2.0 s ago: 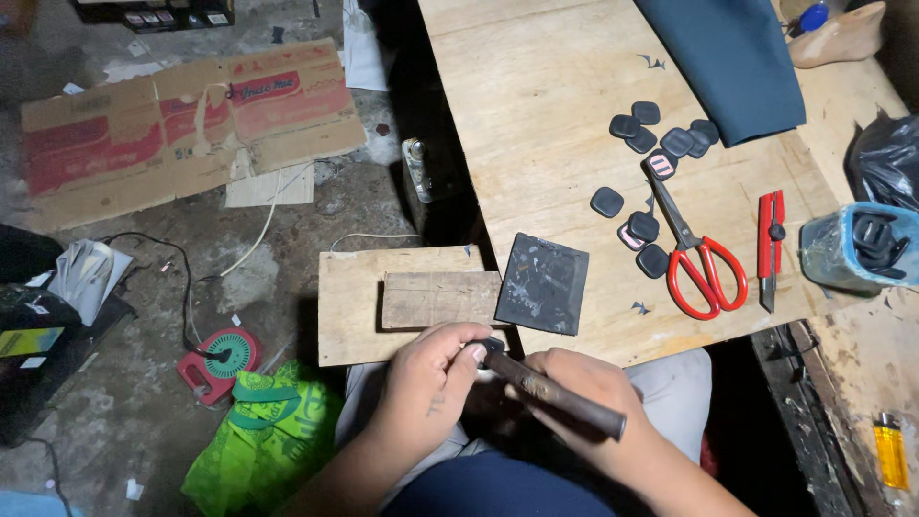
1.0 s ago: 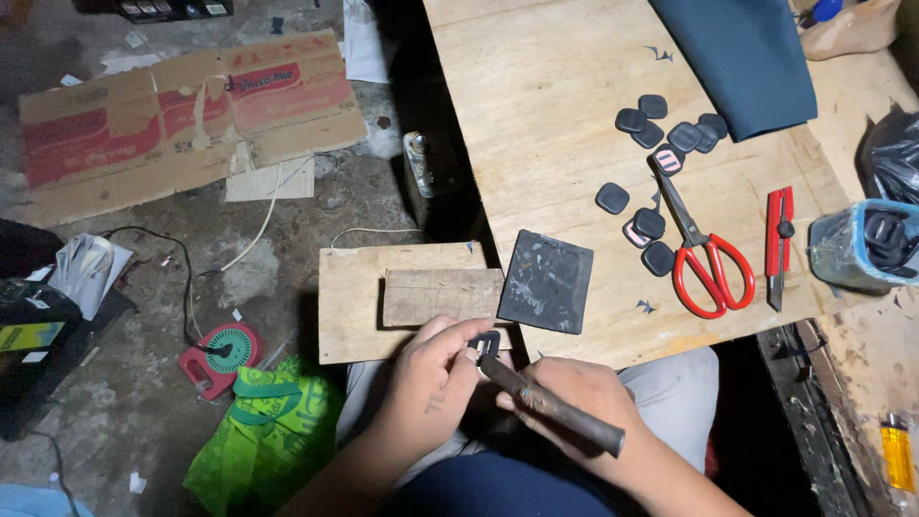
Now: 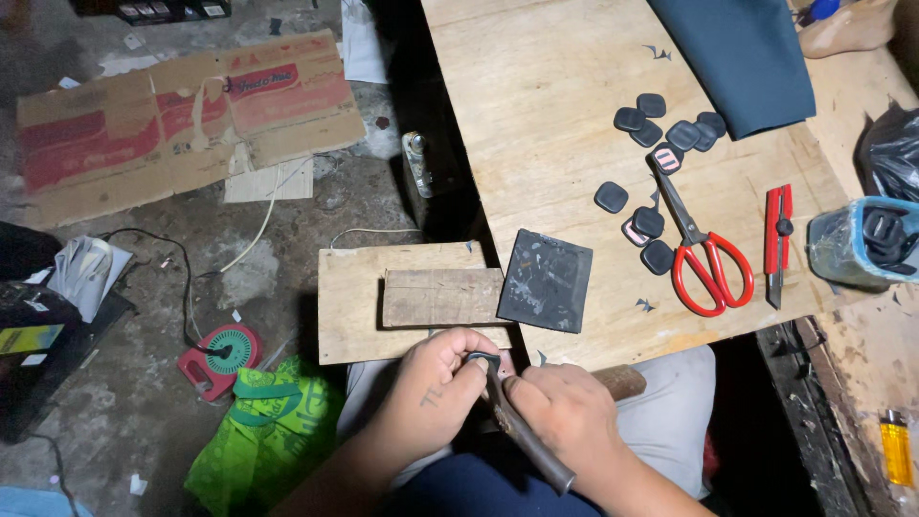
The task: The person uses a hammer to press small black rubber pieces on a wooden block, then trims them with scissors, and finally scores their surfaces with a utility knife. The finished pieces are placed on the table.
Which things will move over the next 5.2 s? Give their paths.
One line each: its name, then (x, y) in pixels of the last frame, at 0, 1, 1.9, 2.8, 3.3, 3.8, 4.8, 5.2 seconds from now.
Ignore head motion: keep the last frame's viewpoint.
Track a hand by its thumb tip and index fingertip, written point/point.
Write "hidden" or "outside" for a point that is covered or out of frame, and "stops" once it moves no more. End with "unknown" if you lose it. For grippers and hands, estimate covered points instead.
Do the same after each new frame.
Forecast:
hammer with wooden handle: (553, 402) (552, 399) (526, 295) (494, 324) (502, 327) (499, 307) (575, 291) (589, 303)
small black rubber piece: (482, 360) (492, 358) (448, 297) (450, 295) (448, 295) (443, 298) (449, 304) (494, 329)
left hand: (490, 365)/(504, 359) (483, 362)/(493, 351) (443, 328)/(444, 313) (435, 324)/(433, 320) (439, 324)/(440, 310) (441, 325)/(444, 311) (442, 312)/(440, 305) (477, 321)/(485, 317)
right hand: (507, 407)/(515, 389) (502, 403)/(517, 387) (517, 330)/(505, 284) (488, 350)/(466, 299) (496, 357)/(481, 292) (480, 334)/(471, 296) (560, 314)/(550, 263) (541, 330)/(542, 302)

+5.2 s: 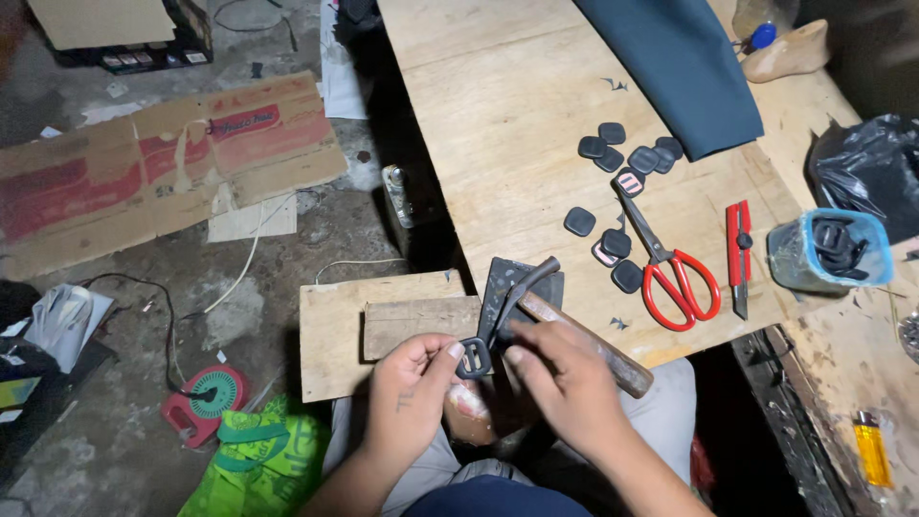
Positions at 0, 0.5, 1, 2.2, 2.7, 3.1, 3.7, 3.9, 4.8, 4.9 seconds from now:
hammer with wooden handle: (563, 327) (565, 330) (565, 330) (565, 330) (567, 326) (586, 241) (563, 185) stops
red utility knife: (738, 256) (738, 256) (738, 256) (738, 256) (738, 256) (738, 256) (738, 256) (740, 249) (636, 311) (630, 339)
small black rubber piece: (472, 358) (506, 376) (876, 242) hidden hidden hidden hidden hidden hidden hidden
small black rubber piece: (616, 243) (616, 243) (616, 243) (610, 273) (484, 325) (512, 286) (525, 300) (528, 303) stops
left hand: (455, 351)/(463, 346) (490, 369)/(496, 357) (440, 318)/(432, 303) (441, 314)/(437, 301) (487, 332)/(487, 318) (513, 302)/(508, 291) (525, 317)/(524, 294) (527, 323)/(526, 299) stops
right hand: (516, 357)/(516, 329) (525, 380)/(518, 368) (899, 250)/(903, 245) (632, 278)/(627, 261) (572, 354)/(588, 316) (588, 272)/(610, 244) (624, 197)/(639, 181) (723, 247)/(751, 242) (596, 298)/(600, 284) (586, 310)/(584, 295)

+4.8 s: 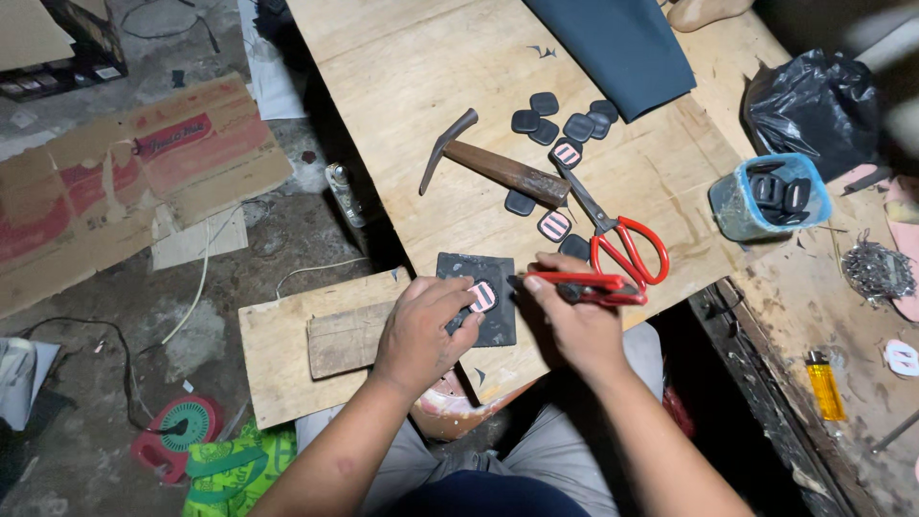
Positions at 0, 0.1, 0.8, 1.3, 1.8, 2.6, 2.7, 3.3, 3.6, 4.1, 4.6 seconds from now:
red utility knife: (582, 287) (580, 315) (552, 318) (549, 330) (554, 338) (534, 337) (531, 338) (523, 349) (534, 357) (537, 347) (575, 244)
small black rubber piece: (480, 296) (480, 294) (477, 292) (477, 293) (483, 294) (475, 293) (475, 294) (476, 293) (478, 293) (483, 295) (484, 240)
small black rubber piece: (574, 248) (574, 248) (574, 248) (574, 248) (574, 248) (574, 248) (574, 248) (574, 248) (574, 248) (574, 248) (540, 275)
left hand: (477, 319)/(473, 297) (477, 319)/(473, 296) (475, 315)/(473, 292) (476, 317)/(474, 295) (478, 317)/(476, 294) (475, 318)/(459, 281) (475, 318)/(459, 281) (474, 317)/(463, 285) (474, 317)/(467, 293) (475, 316)/(474, 291) (474, 253)/(471, 247)
right hand: (538, 281)/(542, 265) (531, 294)/(529, 278) (509, 299)/(507, 283) (504, 310)/(502, 292) (508, 318)/(508, 302) (495, 318)/(499, 293) (490, 318)/(494, 293) (486, 324)/(488, 302) (496, 331)/(496, 307) (496, 328)/(497, 309) (580, 265)/(578, 243)

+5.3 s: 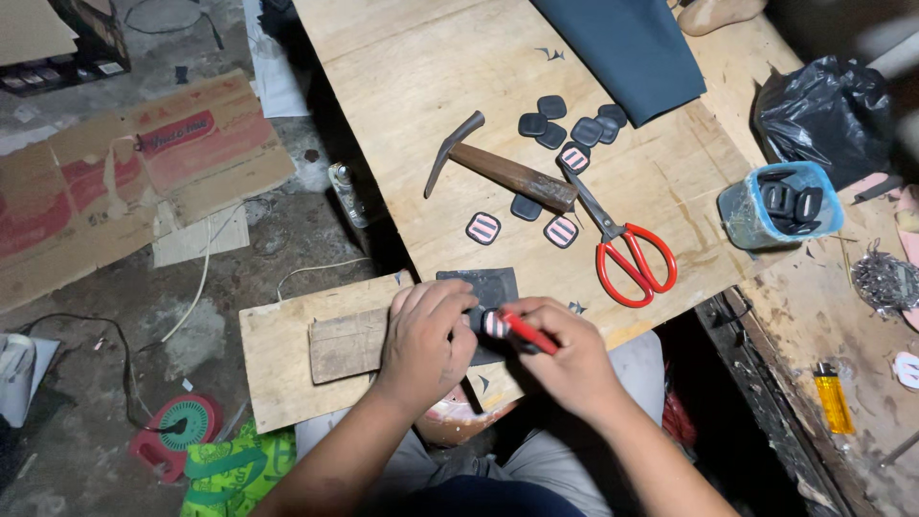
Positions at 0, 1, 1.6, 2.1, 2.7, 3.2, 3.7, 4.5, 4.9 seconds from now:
red utility knife: (534, 335) (577, 354) (565, 361) (579, 357) (575, 381) (557, 366) (533, 384) (560, 376) (561, 377)
small black rubber piece: (494, 323) (498, 312) (497, 311) (504, 315) (501, 316) (499, 310) (500, 311) (507, 307) (509, 309)
left hand: (465, 326)/(472, 301) (496, 338)/(493, 316) (497, 335)/(491, 318) (501, 336)/(498, 315) (500, 336)/(496, 318) (495, 337)/(491, 321) (491, 340)/(488, 322) (494, 314)/(491, 302) (491, 315)/(486, 313)
right hand: (524, 349)/(518, 332) (531, 331)/(536, 306) (524, 336)/(526, 316) (529, 334)/(529, 318) (532, 356)/(532, 332) (519, 341)/(525, 314) (501, 346)/(505, 323) (520, 345)/(527, 320) (524, 348)/(528, 325)

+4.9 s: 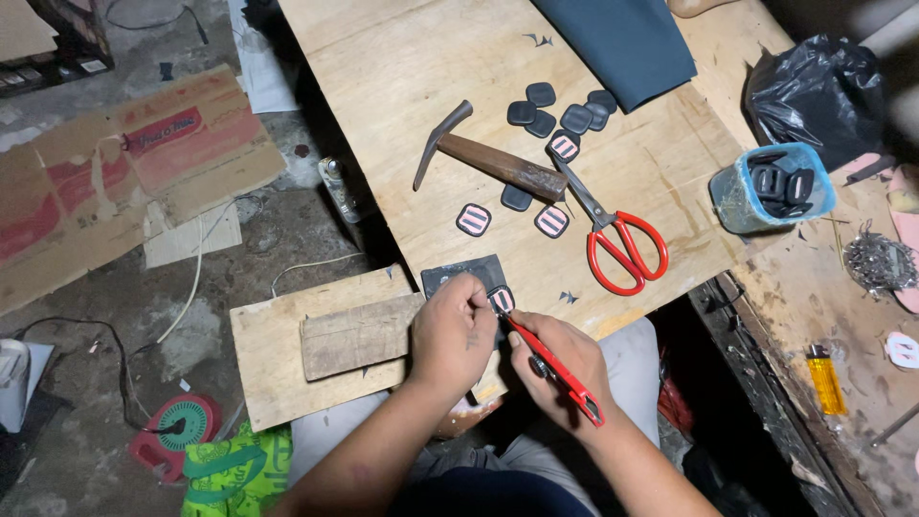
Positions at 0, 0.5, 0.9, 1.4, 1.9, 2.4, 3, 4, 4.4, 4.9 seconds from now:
red utility knife: (553, 366) (611, 316) (625, 320) (630, 334) (567, 333) (560, 332) (554, 331) (557, 346) (529, 357) (549, 363)
small black rubber piece: (501, 300) (463, 212) stops
small black rubber piece: (551, 221) (551, 221) (555, 219) (489, 289) (479, 300) (479, 300) (478, 298) (485, 302) (486, 300) (494, 300)
left hand: (483, 307)/(478, 305) (474, 219)/(474, 204) (565, 240)/(553, 222) (494, 308)/(486, 288) (479, 324)/(474, 305) (478, 323)/(473, 304) (480, 323)/(476, 308) (480, 328)/(475, 305) (481, 328)/(471, 309) (480, 317)/(476, 308)
right hand: (516, 339)/(519, 316) (581, 296)/(564, 299) (595, 304)/(578, 309) (588, 312)/(583, 297) (521, 311)/(519, 288) (514, 310)/(513, 289) (505, 312)/(502, 298) (510, 323)/(515, 297) (491, 328)/(494, 308) (506, 335)/(508, 311)

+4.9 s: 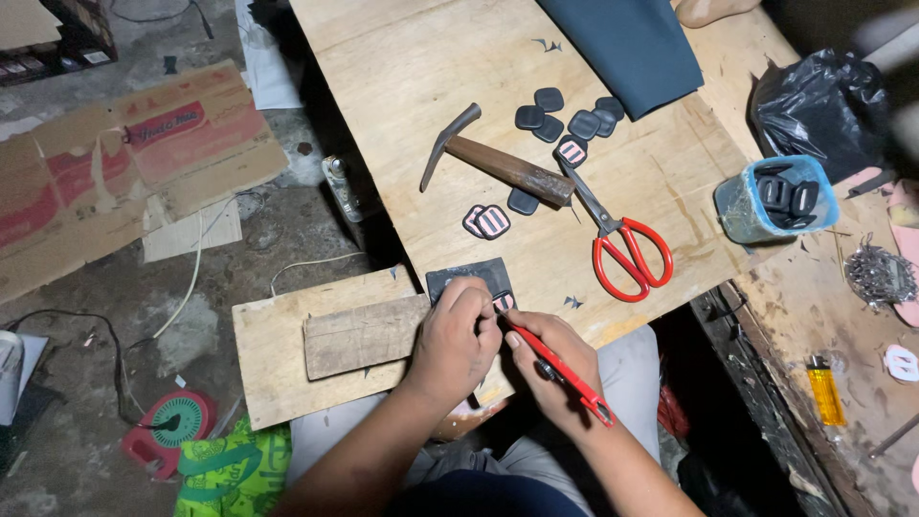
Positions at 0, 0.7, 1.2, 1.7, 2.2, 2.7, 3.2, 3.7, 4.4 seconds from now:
red utility knife: (556, 368) (613, 340) (610, 329) (594, 342) (564, 334) (546, 347) (561, 342) (565, 362) (547, 360)
small black rubber piece: (501, 303) (494, 217) (501, 226) (507, 234) stops
small black rubber piece: (523, 200) (523, 200) (507, 252) (490, 313) (480, 308) stops
left hand: (487, 320)/(484, 311) (491, 234)/(498, 215) (533, 203)/(528, 194) (483, 310)/(477, 296) (473, 331)/(474, 311) (475, 329)/(475, 310) (480, 328)/(479, 312) (478, 334)/(479, 315) (474, 336)/(470, 315)
right hand: (513, 338)/(515, 314) (576, 313)/(574, 295) (576, 303)/(571, 288) (553, 322)/(548, 304) (517, 316)/(516, 297) (501, 318)/(504, 300) (509, 321)/(509, 310) (516, 337)/(517, 319) (500, 334)/(506, 311)

